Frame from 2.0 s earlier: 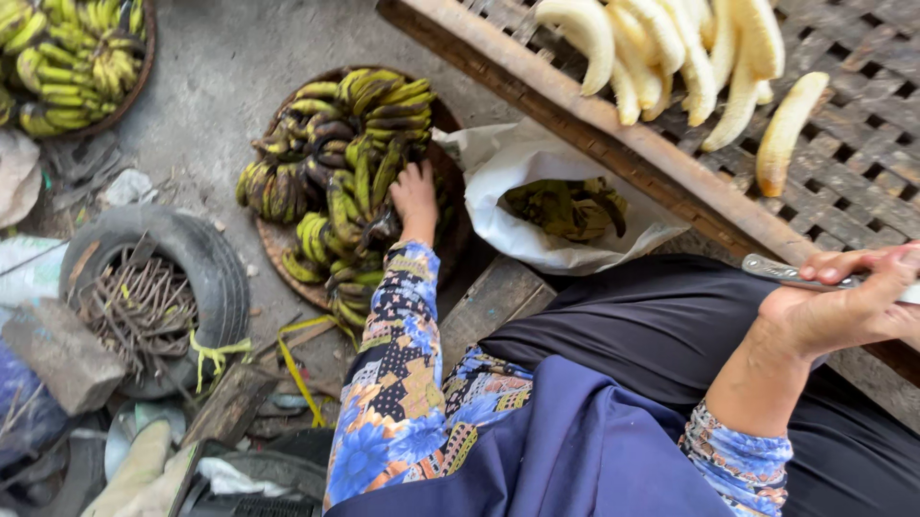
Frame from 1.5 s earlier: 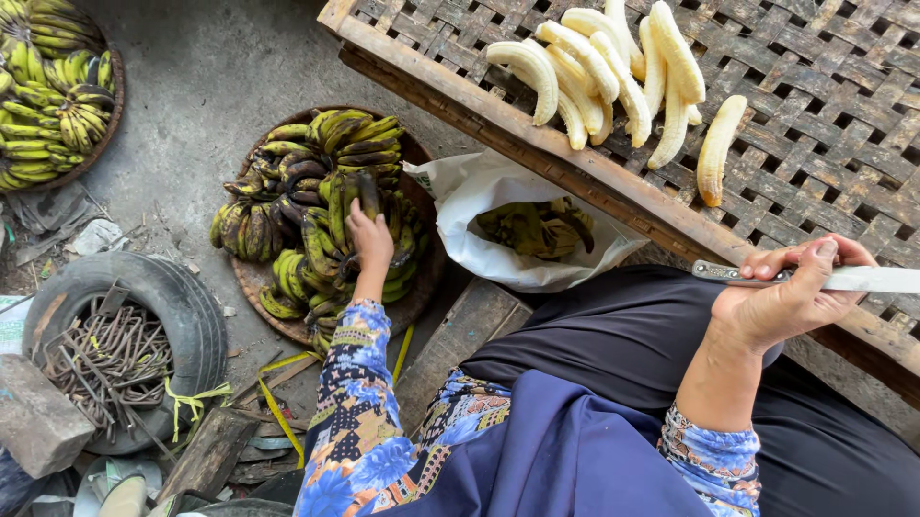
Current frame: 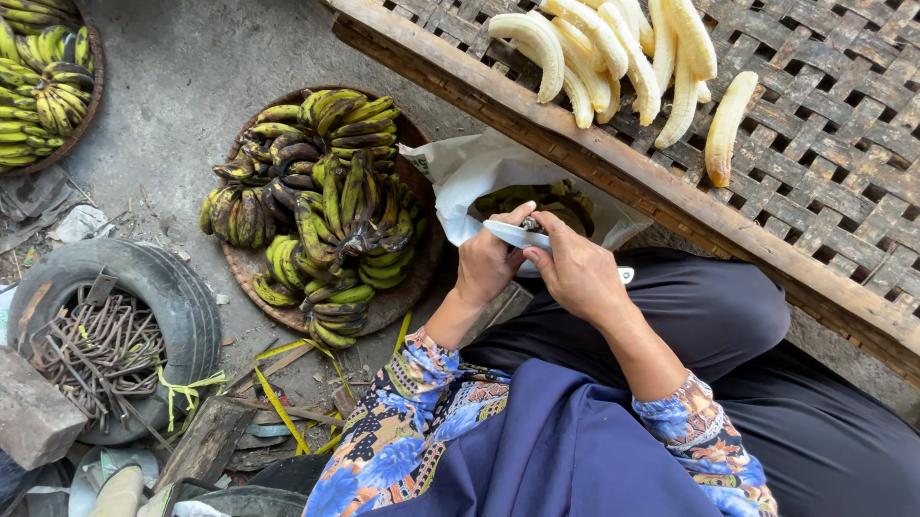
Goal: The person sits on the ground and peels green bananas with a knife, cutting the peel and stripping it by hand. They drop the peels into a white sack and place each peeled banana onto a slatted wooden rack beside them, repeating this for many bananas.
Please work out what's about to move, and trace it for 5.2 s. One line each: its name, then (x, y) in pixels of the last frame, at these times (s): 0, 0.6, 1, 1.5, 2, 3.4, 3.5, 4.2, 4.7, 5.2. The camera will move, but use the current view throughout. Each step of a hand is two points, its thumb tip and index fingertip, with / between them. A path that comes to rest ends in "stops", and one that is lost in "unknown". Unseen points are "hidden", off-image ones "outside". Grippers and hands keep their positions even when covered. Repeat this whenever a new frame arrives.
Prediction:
metal knife: (546, 244) (528, 223) (557, 227) (558, 202) (540, 222) (573, 217) (569, 221) (578, 216) (582, 206) (814, 257)
banana: (517, 237) (519, 232) (505, 224) (390, 201) (506, 219) (517, 227) (514, 230) (512, 219) (484, 223) (622, 188)
banana peel: hidden hidden hidden hidden hidden (538, 219) (532, 234) (544, 235) (559, 228) hidden
left hand: (531, 243)/(527, 205) (530, 233)/(526, 208) (513, 235)/(499, 207) (342, 206)/(344, 171) (476, 193)/(501, 183) (501, 200)/(522, 178) (502, 201)/(525, 186) (522, 237)/(524, 210) (463, 208)/(483, 199) (619, 166)/(631, 148)
right hand: (529, 251)/(540, 212) (530, 227)/(533, 215) (553, 204)/(543, 211) (560, 202)/(572, 199) (517, 231)/(531, 207) (546, 212)/(544, 214) (546, 215)/(543, 216) (556, 209)/(550, 209) (565, 201)/(569, 196) (819, 229)/(806, 218)

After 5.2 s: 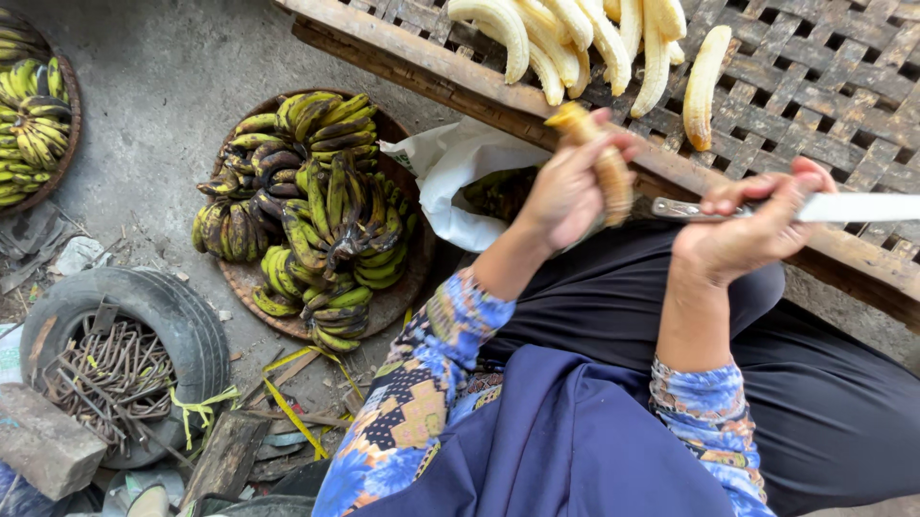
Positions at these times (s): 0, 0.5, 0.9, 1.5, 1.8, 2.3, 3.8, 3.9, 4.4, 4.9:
metal knife: (805, 208) (798, 206) (757, 202) (726, 201) (723, 204) (698, 201) (523, 211) (519, 201) (551, 173) (528, 194)
banana: (604, 158) (777, 84) stops
banana: hidden hidden hidden (315, 229) (316, 251) (320, 205) (517, 211) (519, 209) (425, 196) (503, 226)
left hand: (599, 136)/(610, 116) (583, 183)/(587, 161) (410, 232)/(398, 207) (327, 224)/(316, 221) (298, 243)/(312, 238) (337, 213)/(317, 208) (522, 221)/(517, 193) (519, 219)/(515, 191) (414, 210)/(388, 184) (471, 200)/(481, 170)
right hand: (808, 178)/(794, 168) (842, 179)/(824, 167) (798, 172)/(788, 165) (758, 173)/(743, 172) (752, 175)/(738, 175) (717, 171)/(700, 174) (525, 216)/(535, 196) (524, 206)/(529, 196) (552, 176)/(561, 177) (507, 203)/(515, 183)

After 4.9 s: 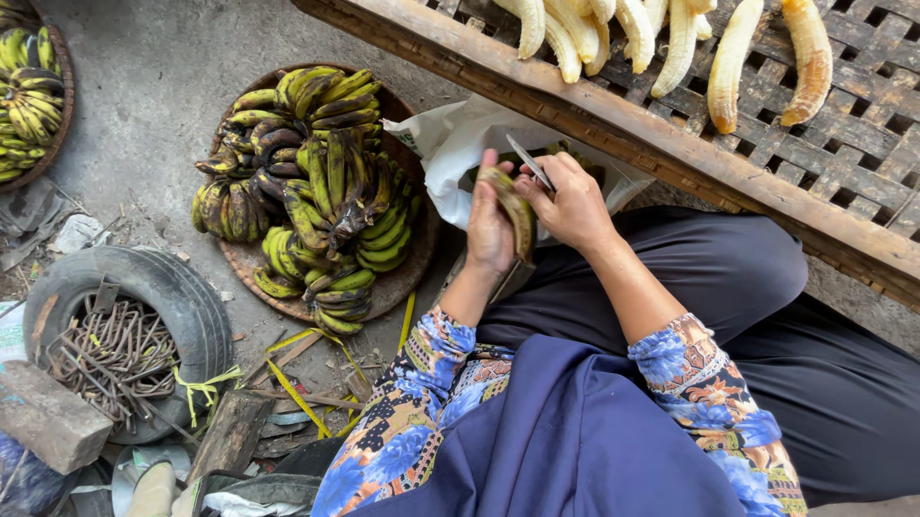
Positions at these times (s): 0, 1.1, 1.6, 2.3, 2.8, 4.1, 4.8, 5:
metal knife: (542, 177) (614, 165) (575, 171) (626, 173) (553, 168) (518, 189) (916, 228) (891, 218)
banana: (515, 210) (546, 188) (516, 189) (443, 182) (469, 165) (491, 186) (724, 99) (770, 56)
banana peel: hidden (565, 168) (543, 179) (569, 169) hidden hidden hidden hidden
left hand: (481, 182)/(492, 152) (472, 157)/(474, 147) (534, 198)/(523, 160) (398, 171)/(421, 147) (426, 164)/(449, 145) (466, 186)/(486, 172) (773, 120)/(733, 55) (714, 144)/(690, 81)
right hand: (520, 187)/(528, 165) (588, 156)/(579, 158) (552, 167)/(547, 167) (604, 161)/(597, 156) (541, 182)/(544, 146) (530, 196)/(540, 148) outside outside/(919, 216)

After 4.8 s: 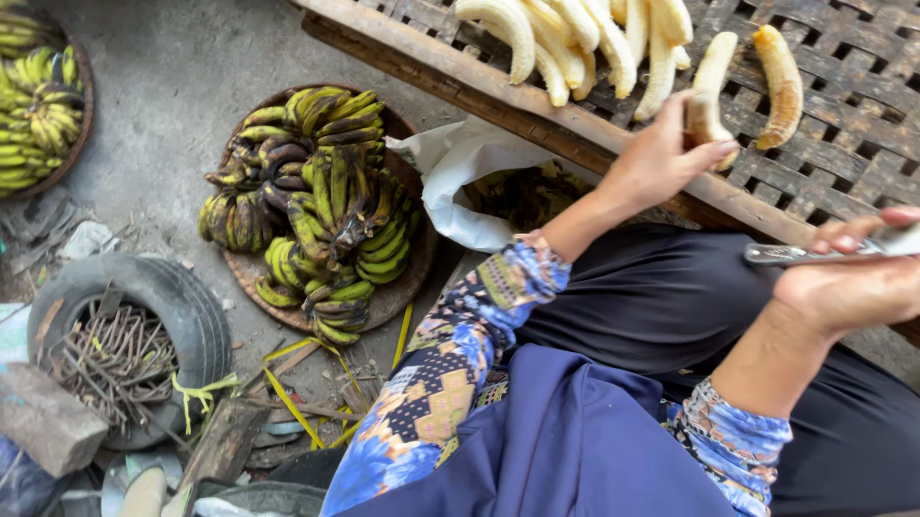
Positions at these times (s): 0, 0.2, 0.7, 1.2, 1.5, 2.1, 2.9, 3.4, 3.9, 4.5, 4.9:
metal knife: (870, 248) (853, 240) (799, 223) (790, 223) (792, 224) (781, 227) (501, 229) (494, 220) (488, 196) (532, 176) (517, 183)
banana: (700, 126) (728, 90) stops
banana: hidden hidden hidden hidden (316, 163) (304, 222) (477, 213) (486, 213) (484, 215) (363, 197) (484, 224)
bunch of green bananas: (341, 204) (341, 204) (326, 183) (310, 178) (312, 186) (330, 196) stops
left hand: (732, 147)/(696, 87) (678, 167)/(656, 110) (327, 168)/(309, 160) (345, 168)/(343, 140) (343, 172)/(340, 154) (315, 215)/(284, 223) (486, 225)/(477, 193) (492, 220)/(482, 194) (495, 221)/(484, 199) (335, 208)/(321, 179) (457, 197)/(468, 191)
right hand: outside/(885, 231) (918, 235)/(879, 238) (846, 208)/(824, 227) (835, 210)/(809, 226) (841, 211)/(812, 221) (830, 212)/(802, 227) (496, 233)/(495, 189) (493, 223)/(503, 196) (491, 198)/(499, 199) (532, 179)/(540, 186) (494, 194)/(498, 178)

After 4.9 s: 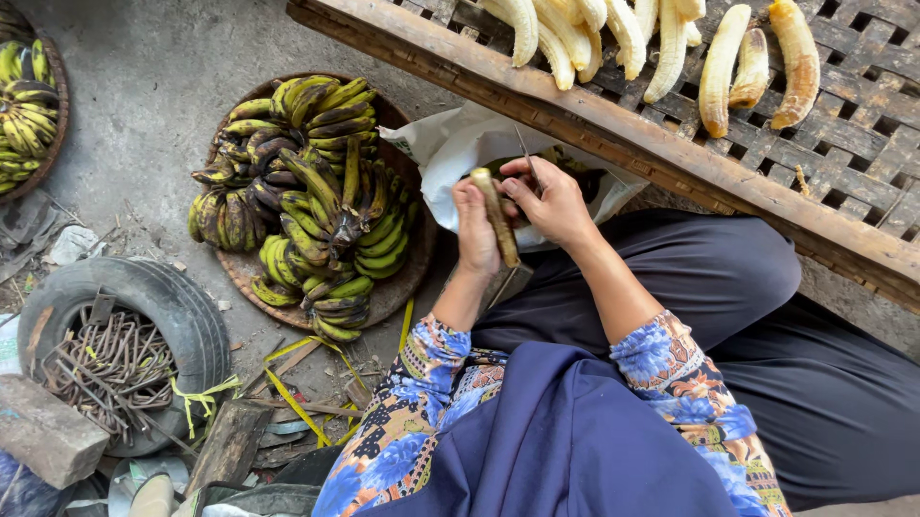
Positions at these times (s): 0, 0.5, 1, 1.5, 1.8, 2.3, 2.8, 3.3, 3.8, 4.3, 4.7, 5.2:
metal knife: (532, 172) (509, 200) (516, 179) (529, 175) (530, 179) (522, 195) (620, 174) (539, 169) (529, 182) (557, 204) (713, 149) (734, 135)
banana: (497, 217) (490, 215) (489, 213) (495, 207) (497, 208) (499, 219) (443, 182) (467, 189) (510, 208) (514, 206) (657, 136) (778, 56)
banana peel: hidden hidden hidden hidden hidden hidden (546, 172) (512, 177) (491, 190) (435, 163) (462, 162) hidden
left hand: (467, 189)/(479, 182) (482, 200)/(487, 194) (469, 189)/(487, 192) (475, 190)/(485, 190) (480, 190)/(488, 191) (489, 195)/(493, 196) (394, 177)/(405, 175) (439, 184)/(431, 186) (481, 188)/(469, 188) (388, 147)/(376, 149) (439, 147)/(430, 143) (480, 184)/(469, 166)
right hand: (507, 185)/(511, 168) (507, 203)/(509, 189) (504, 197)/(505, 200) (513, 188)/(510, 194) (506, 198)/(511, 194) (507, 203)/(508, 196) (585, 159)/(593, 151) (530, 178)/(528, 167) (506, 215)/(519, 180) (525, 220)/(520, 209) (665, 160)/(659, 146) (801, 101)/(823, 78)

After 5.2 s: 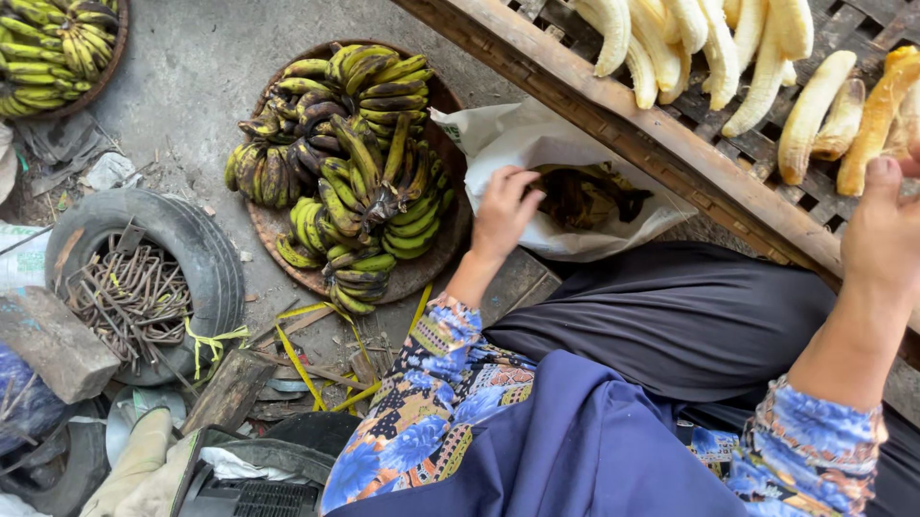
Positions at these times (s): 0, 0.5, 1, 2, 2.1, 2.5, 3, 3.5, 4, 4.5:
metal knife: (811, 202) (833, 192) (854, 182) (573, 229) (571, 224) (565, 210) (569, 198) (575, 197) (573, 221) (591, 205)
banana: hidden (397, 138) (407, 144) (552, 211) (553, 217) (552, 217) (512, 220) (466, 193) (540, 204) (546, 217)
left hand: (531, 195)/(525, 176) (408, 152)/(387, 130) (414, 152)/(389, 133) (550, 231)/(538, 203) (552, 231)/(542, 205) (555, 229)/(548, 202) (526, 233)/(510, 204) (451, 194)/(457, 158) (516, 193)/(543, 172) (531, 191)/(547, 179)
right hand: (878, 174)/(906, 155) (859, 176)/(852, 171) (829, 169)/(839, 164) (567, 234)/(579, 197) (569, 231)/(582, 201) (569, 219)/(579, 205) (577, 204)/(571, 209) (575, 191)/(586, 196) (552, 208)/(563, 198) (568, 205)/(568, 206)

